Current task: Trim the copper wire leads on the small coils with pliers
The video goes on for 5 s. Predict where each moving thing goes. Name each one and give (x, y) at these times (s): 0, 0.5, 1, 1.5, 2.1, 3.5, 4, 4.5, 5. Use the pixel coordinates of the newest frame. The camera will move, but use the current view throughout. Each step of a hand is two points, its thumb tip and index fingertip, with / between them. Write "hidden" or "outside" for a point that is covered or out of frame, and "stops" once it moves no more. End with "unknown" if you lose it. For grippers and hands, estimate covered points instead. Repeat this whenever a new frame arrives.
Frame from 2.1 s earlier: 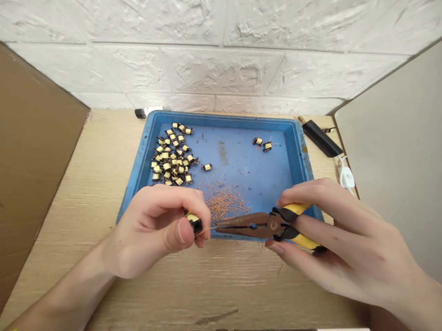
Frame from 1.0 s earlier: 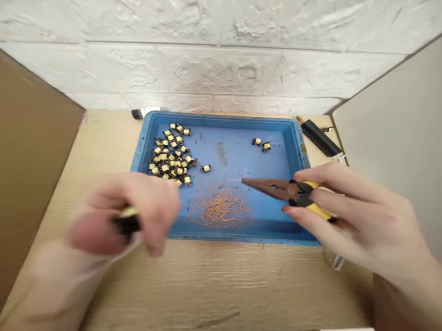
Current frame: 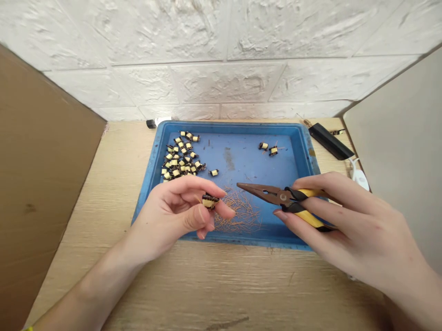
yellow-handled needle-nose pliers: (286, 198) (284, 210) (259, 228) (269, 216) (268, 213) (274, 210) (270, 214) (265, 207) (255, 211)
small yellow and black coil: (209, 201) (231, 223) (241, 225) (239, 226) (240, 230) (241, 235) (240, 231) (241, 231) (241, 235)
left hand: (224, 209)/(223, 197) (264, 241)/(244, 229) (245, 226)/(240, 243) (251, 236)/(251, 226) (252, 245)/(250, 231) (247, 245)/(248, 234) (250, 241)/(245, 233) (254, 245)/(251, 235) (250, 242)/(248, 239)
right hand: (283, 207)/(296, 218) (256, 225)/(268, 229) (253, 227)/(257, 247) (246, 225)/(246, 234) (251, 226)/(252, 241) (246, 228)/(245, 232) (245, 226)/(247, 235) (248, 224)/(253, 242) (251, 229)/(250, 243)

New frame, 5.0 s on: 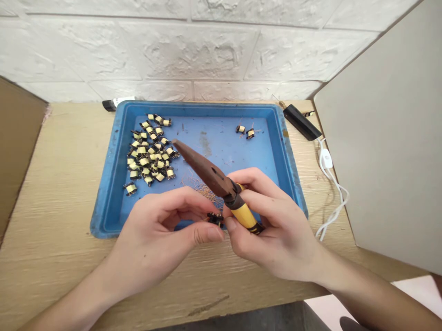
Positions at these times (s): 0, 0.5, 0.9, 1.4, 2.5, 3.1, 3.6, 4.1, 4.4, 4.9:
yellow-handled needle-nose pliers: (230, 193) (252, 178) (263, 180) (263, 201) (259, 201) (259, 200) (262, 216) (265, 202) (269, 205) (274, 210)
small yellow and black coil: (216, 220) (210, 215) (192, 207) (191, 213) (189, 205) (192, 201) (182, 223) (112, 210) (158, 212) (181, 222)
left hand: (226, 226)/(222, 223) (222, 226)/(218, 212) (210, 219)/(201, 203) (209, 219)/(201, 212) (211, 208)/(200, 203) (221, 204)/(200, 196) (209, 227)/(200, 222) unknown
right hand: (226, 212)/(225, 226) (233, 200)/(234, 211) (266, 193)/(276, 203) (273, 202)/(287, 220) (266, 211)/(274, 218) (268, 213)/(265, 213) (275, 224)/(271, 226) (282, 203)/(279, 212) (279, 208)/(289, 224) (279, 209)/(292, 224)

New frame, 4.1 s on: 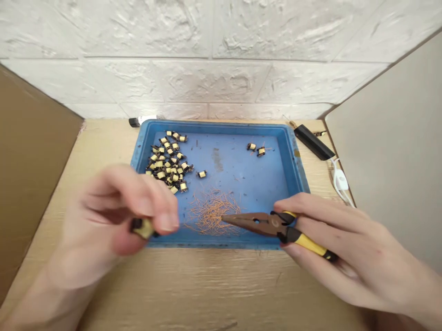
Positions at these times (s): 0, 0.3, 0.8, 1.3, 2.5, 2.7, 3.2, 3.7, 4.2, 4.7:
yellow-handled needle-nose pliers: (277, 224) (281, 227) (286, 234) (282, 244) (278, 244) (278, 241) (273, 245) (280, 226) (282, 236) (279, 231)
small yellow and black coil: (143, 228) (182, 233) (199, 243) (207, 249) (209, 247) (211, 245) (208, 254) (152, 231) (194, 246) (203, 228)
left hand: (111, 237)/(127, 215) (196, 245)/(182, 229) (217, 255)/(209, 240) (225, 270)/(221, 250) (227, 258)/(225, 248) (226, 264)/(223, 245) (231, 269)/(208, 266) (156, 258)/(171, 232) (219, 265)/(220, 249) (221, 241)/(222, 232)
right hand: (294, 228)/(291, 236) (292, 233)/(303, 250) (292, 233)/(305, 251) (289, 239)/(307, 263) (287, 241)/(302, 258) (288, 244)/(290, 250) (287, 244)/(286, 253) (292, 229)/(302, 245) (288, 237)/(301, 255) (290, 232)/(304, 253)

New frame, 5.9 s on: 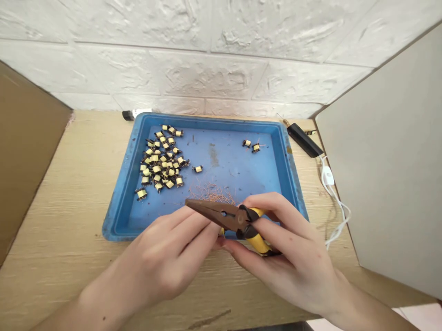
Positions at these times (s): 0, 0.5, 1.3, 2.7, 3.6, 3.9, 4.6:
yellow-handled needle-nose pliers: (242, 221) (238, 224) (245, 216) (260, 226) (248, 213) (245, 216) (273, 200)
small yellow and black coil: (221, 233) (227, 244) (234, 256) (230, 244) (230, 247) (229, 249) (220, 238)
left hand: (219, 236)/(221, 241) (233, 250)/(227, 251) (244, 258)/(235, 260) (248, 243)/(231, 255) (245, 247)/(238, 248) (247, 251)/(238, 254) (242, 246)/(228, 243)
right hand: (230, 233)/(237, 235) (242, 230)/(240, 245) (228, 256)/(235, 243) (239, 245)/(238, 252) (247, 235)/(243, 253) (241, 238)/(242, 259) (261, 218)/(266, 232)

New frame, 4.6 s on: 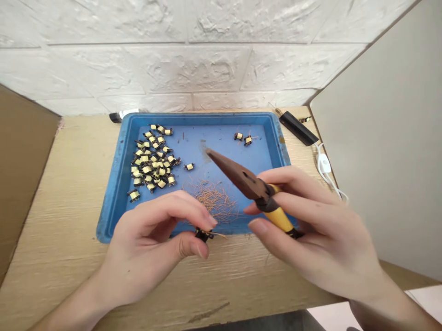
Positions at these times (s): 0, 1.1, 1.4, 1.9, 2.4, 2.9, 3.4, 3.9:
yellow-handled needle-nose pliers: (261, 192) (264, 221) (263, 222) (262, 220) (260, 226) (258, 222) (264, 219) (269, 217)
small yellow and black coil: (204, 234) (189, 232) (189, 232) (188, 229) (182, 234) (122, 208) (162, 221) (175, 223)
left hand: (225, 241)/(213, 238) (208, 230)/(200, 232) (207, 232)/(199, 232) (207, 231)/(199, 231) (201, 246)/(192, 233) (124, 206)/(112, 195) (182, 235)/(172, 212) (189, 228)/(184, 216)
right hand: (250, 211)/(255, 225) (274, 217)/(285, 237) (273, 219)/(284, 239) (270, 224)/(270, 232) (264, 234)/(269, 243) (265, 222)/(272, 234) (274, 222)/(281, 236) (274, 219)/(287, 231)

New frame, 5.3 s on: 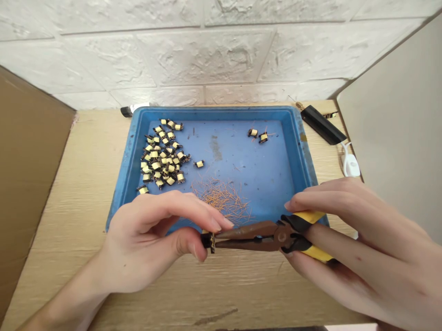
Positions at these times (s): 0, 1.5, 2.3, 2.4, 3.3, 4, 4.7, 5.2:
yellow-handled needle-nose pliers: (284, 236) (284, 232) (282, 244) (284, 246) (282, 226) (316, 162) (336, 148) (331, 150)
small yellow and black coil: (209, 241) (210, 240) (204, 260) (197, 264) (172, 249) hidden hidden hidden
small yellow and black coil: (253, 132) (253, 132) (253, 132) (253, 132) (253, 132) (253, 132) (257, 132) (260, 151)
left hand: (225, 248)/(227, 238) (227, 254)/(227, 230) (234, 291)/(223, 287) (204, 270)/(202, 292) (196, 258)/(205, 257) (167, 169)/(173, 169) (243, 131)/(249, 137) (243, 149)/(246, 152)
right hand: (290, 228)/(308, 253) (294, 231)/(296, 237) (290, 244)/(287, 249) (298, 243)/(291, 245) (287, 228)/(300, 243) (309, 173)/(325, 197) (323, 156)/(322, 173) (317, 160)/(323, 187)

